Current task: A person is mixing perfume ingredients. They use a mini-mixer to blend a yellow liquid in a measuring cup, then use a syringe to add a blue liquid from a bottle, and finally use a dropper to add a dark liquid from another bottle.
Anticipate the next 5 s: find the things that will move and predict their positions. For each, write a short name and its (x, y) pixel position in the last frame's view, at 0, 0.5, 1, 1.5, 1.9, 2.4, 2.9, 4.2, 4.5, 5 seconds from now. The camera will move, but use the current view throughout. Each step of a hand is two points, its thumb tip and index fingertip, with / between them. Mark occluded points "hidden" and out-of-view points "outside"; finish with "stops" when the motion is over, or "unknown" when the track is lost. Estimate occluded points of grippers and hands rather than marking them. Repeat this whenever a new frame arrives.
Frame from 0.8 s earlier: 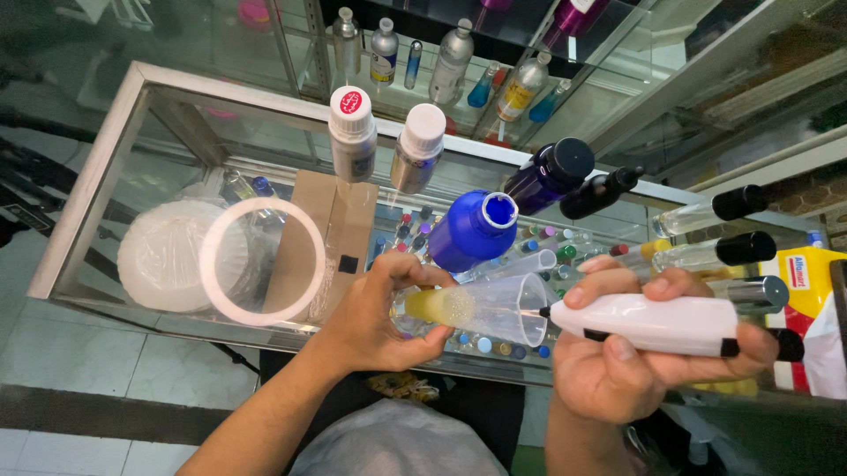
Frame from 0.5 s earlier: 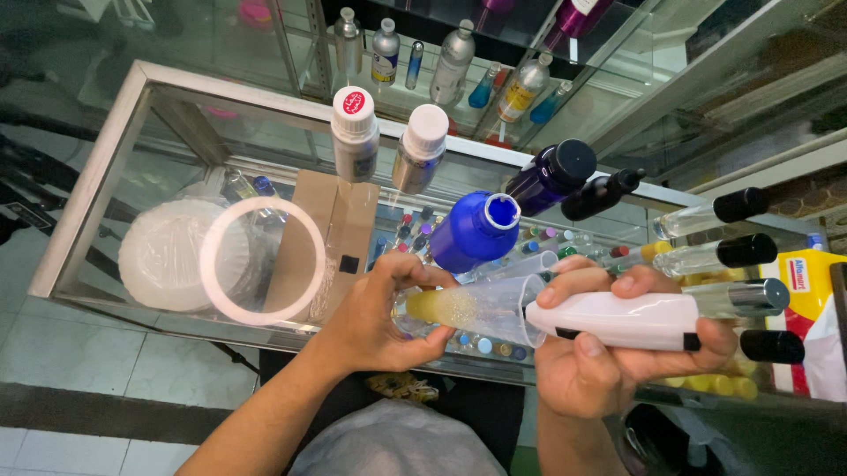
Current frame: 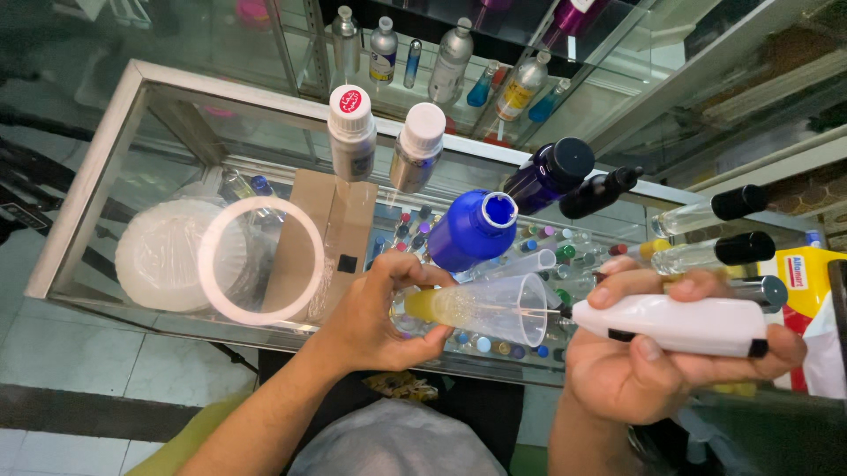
white handheld mini-mixer: (666, 324) (615, 317) (669, 323) (696, 326) (742, 324) (733, 318) (828, 373) (565, 254) stops
clear plastic measuring cup: (479, 308) (477, 308) (477, 309) (477, 309) (477, 309) (478, 309) (472, 306) (326, 204) (312, 198) (319, 194)
left hand: (446, 328)/(421, 277) (449, 327)/(447, 288) (449, 327)/(443, 289) (447, 327)/(443, 289) (448, 326)/(443, 290) (447, 326)/(443, 290) (442, 322)/(454, 277) (348, 241)/(323, 197) (340, 233)/(324, 191) (336, 238)/(252, 162)
right hand: (645, 330)/(771, 334) (592, 327)/(696, 320) (643, 327)/(771, 331) (656, 331)/(792, 331) (732, 344)/(831, 328) (786, 369)/(810, 326) outside/(837, 345) (553, 273)/(560, 237) (570, 268)/(577, 239) (540, 285)/(551, 251)

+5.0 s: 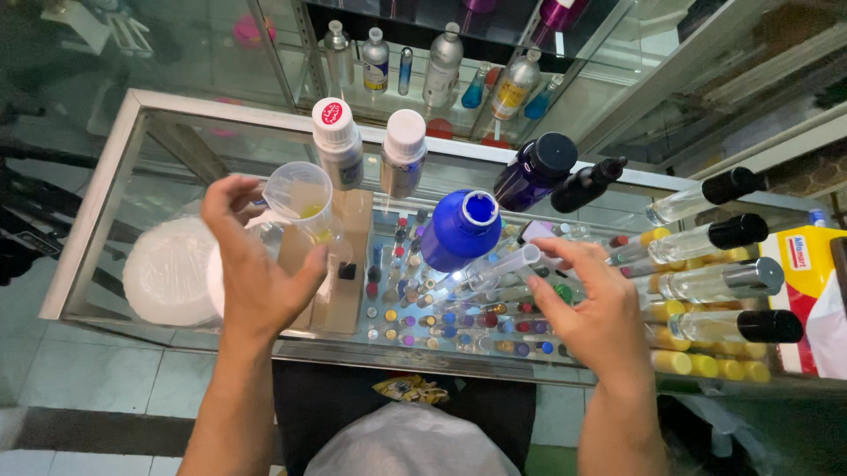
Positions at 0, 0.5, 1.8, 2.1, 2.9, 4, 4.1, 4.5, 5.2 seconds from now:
narrow clear plastic measuring tube: (498, 271) (491, 278) (459, 314) stops
white bottle cap with black writing: hidden hidden hidden (528, 202) (485, 205) (478, 205) (469, 207) (470, 217) (475, 215)
left hand: (326, 246)/(239, 178) (450, 279)/(443, 208) (473, 272)/(476, 193) (475, 267)/(474, 190) (480, 270)/(480, 190) (478, 271)/(473, 191) stops
right hand: (530, 280)/(537, 246) (479, 293)/(484, 275) (498, 239)/(502, 236) (522, 226)/(538, 217) (470, 238)/(478, 200) (495, 227)/(443, 211) (504, 232)/(446, 215) (471, 232)/(462, 208) (438, 238)/(470, 193)

